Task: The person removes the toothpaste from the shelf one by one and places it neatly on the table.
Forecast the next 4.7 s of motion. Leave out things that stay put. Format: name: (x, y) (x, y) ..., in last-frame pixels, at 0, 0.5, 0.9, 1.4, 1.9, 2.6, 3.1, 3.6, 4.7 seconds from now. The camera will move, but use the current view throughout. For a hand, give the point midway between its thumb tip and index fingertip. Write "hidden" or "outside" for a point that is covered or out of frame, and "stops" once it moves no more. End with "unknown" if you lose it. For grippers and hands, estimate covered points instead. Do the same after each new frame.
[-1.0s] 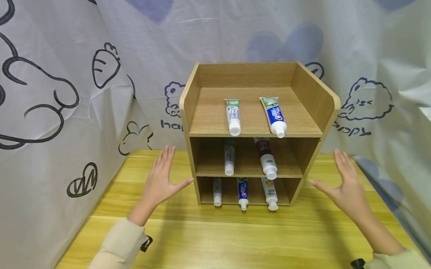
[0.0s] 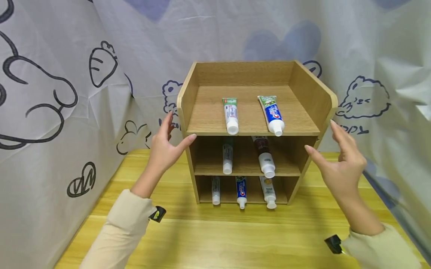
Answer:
blue and green Crest toothpaste tube: (273, 114) (273, 114) (273, 114) (273, 114) (273, 114) (273, 114) (277, 114) (282, 115) (310, 99)
left hand: (184, 123) (186, 109) (185, 101) stops
right hand: (312, 134) (293, 124) (280, 120) (270, 119) (269, 119) (270, 119) (278, 120) (285, 118) (313, 101)

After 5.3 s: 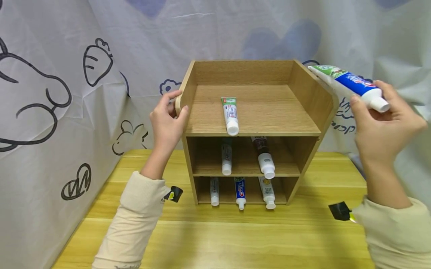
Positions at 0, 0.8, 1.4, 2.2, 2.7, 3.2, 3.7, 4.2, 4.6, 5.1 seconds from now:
blue and green Crest toothpaste tube: (352, 84) (378, 100) (371, 116) (346, 145) (335, 158) (328, 164) (325, 169) (319, 175) (314, 178) (310, 181)
right hand: (352, 90) (378, 105) (370, 120) (344, 148) (333, 159) (326, 165) (322, 169) (316, 175) (311, 177) (307, 181)

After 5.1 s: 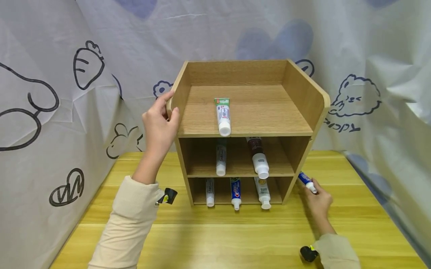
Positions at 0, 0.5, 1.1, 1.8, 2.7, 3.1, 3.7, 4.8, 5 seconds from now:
right hand: (303, 181) (300, 183) (296, 183) (308, 173) (318, 153) (319, 147) (311, 140) (261, 119) (252, 116)

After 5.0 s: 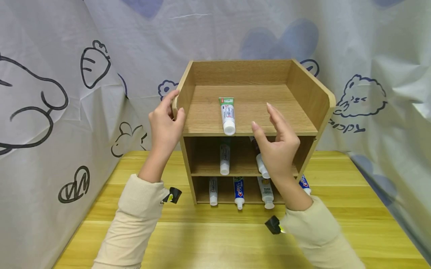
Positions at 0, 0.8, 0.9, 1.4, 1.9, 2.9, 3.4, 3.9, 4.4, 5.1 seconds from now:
white toothpaste tube with green end: (228, 115) (228, 115) (228, 115) (228, 115) (229, 115) (243, 116) (254, 113) (267, 109) (281, 103) (310, 96)
right hand: (257, 115) (224, 118) (223, 119) (224, 120) (228, 120) (249, 120) (259, 118) (273, 114) (286, 109) (315, 102)

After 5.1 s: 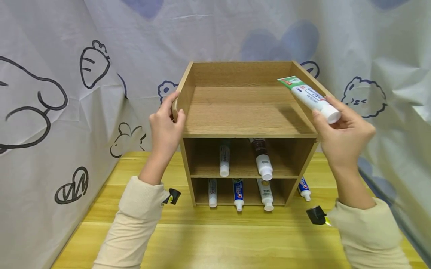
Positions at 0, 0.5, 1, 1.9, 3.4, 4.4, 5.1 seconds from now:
white toothpaste tube with green end: (310, 98) (325, 96) (342, 93) (352, 123) (333, 160) (327, 174) (323, 175)
right hand: (315, 104) (330, 102) (347, 101) (354, 127) (334, 166) (327, 175) (321, 173)

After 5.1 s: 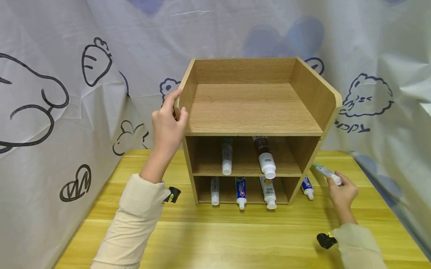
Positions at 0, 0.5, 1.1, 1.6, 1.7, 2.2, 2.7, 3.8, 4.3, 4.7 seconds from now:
white toothpaste tube with green end: (327, 174) (324, 176) (319, 176) stops
right hand: (325, 172) (324, 176) (319, 182) (323, 178) (327, 175) (335, 161) (342, 155) (316, 162) (296, 163) (281, 164)

